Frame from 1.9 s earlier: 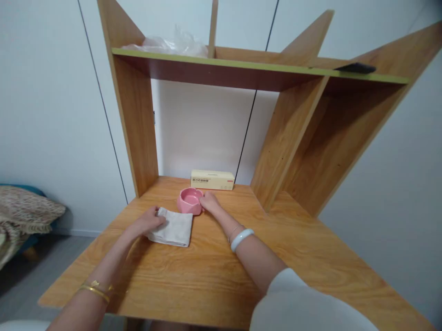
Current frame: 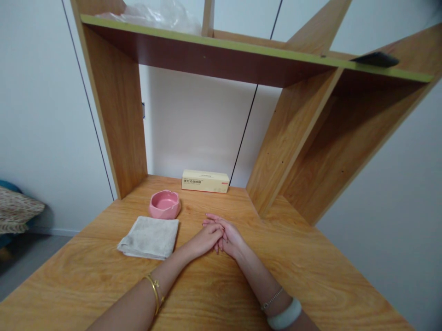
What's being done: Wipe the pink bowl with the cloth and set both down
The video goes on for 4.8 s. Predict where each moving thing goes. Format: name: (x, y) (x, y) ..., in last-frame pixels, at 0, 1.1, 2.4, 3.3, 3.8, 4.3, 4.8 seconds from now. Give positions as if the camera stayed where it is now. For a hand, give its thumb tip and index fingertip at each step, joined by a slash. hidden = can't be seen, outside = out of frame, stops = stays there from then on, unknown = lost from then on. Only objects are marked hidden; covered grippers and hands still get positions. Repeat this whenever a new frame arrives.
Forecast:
pink bowl: (164, 204) (164, 204) (164, 204) (165, 205) (171, 206) (200, 213) (201, 218)
light grey cloth: (150, 237) (150, 237) (150, 237) (169, 238) (229, 231) (225, 227) (221, 224)
left hand: (223, 232)/(224, 241) (225, 231)/(224, 242) (225, 232)/(224, 242) (157, 198)/(151, 204) (166, 202)/(164, 203) (191, 207)/(190, 200) (199, 214)/(200, 199)
right hand: (213, 221)/(208, 216) (214, 219)/(209, 216) (215, 221)/(209, 217) (185, 244)/(180, 243) (235, 243)/(235, 233) unknown

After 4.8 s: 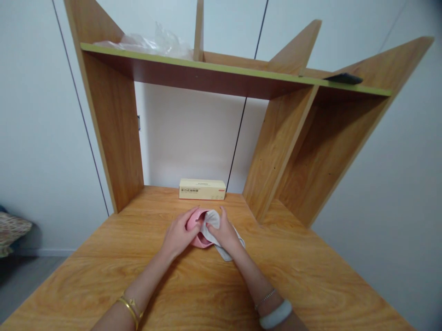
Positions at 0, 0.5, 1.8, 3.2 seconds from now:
pink bowl: (200, 227) (201, 222) (205, 216) (207, 215)
left hand: (198, 223)/(197, 208) (204, 231)/(195, 208) stops
right hand: (209, 223)/(213, 212) (214, 222)/(218, 210) (216, 217)/(226, 204) (217, 218)/(232, 202)

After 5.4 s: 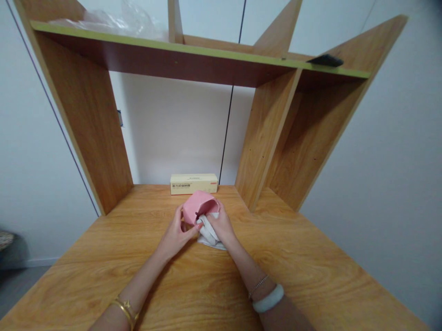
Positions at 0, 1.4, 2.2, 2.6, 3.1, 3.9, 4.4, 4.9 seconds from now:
pink bowl: (200, 207) (194, 216) (197, 208) (193, 221) (196, 213) (181, 210) (218, 202) (226, 212)
light grey cloth: (209, 231) hidden (209, 230) (207, 233) (210, 231) (208, 253) stops
left hand: (200, 224)/(191, 204) (195, 221)/(188, 209) (198, 221)/(187, 200) (195, 224)/(188, 207) (198, 222)/(189, 202) (173, 209)/(175, 218) (188, 212)/(191, 209) (204, 238)/(203, 237)

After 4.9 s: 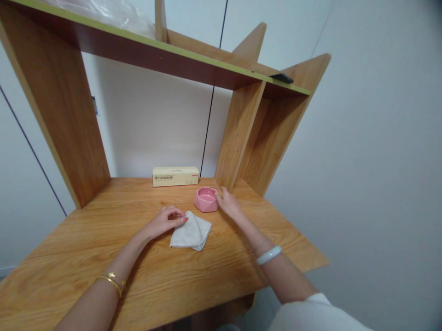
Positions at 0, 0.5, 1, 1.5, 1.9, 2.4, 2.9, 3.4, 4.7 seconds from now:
light grey cloth: (191, 231) (194, 222) (216, 232) (217, 233) (204, 239) (220, 222) stops
left hand: (187, 219)/(186, 219) (191, 201)/(189, 203) (221, 206)/(218, 208) (215, 222)/(213, 213) (188, 216)/(187, 212) (172, 211)/(171, 209) (163, 209)/(163, 207) stops
right hand: (215, 194)/(216, 193) (203, 231)/(203, 209) (233, 227)/(232, 218) (230, 225)/(231, 218) (202, 270)/(198, 248) (213, 239)/(213, 228) (166, 229)/(161, 222) (167, 229)/(163, 226) (169, 229)/(164, 228)

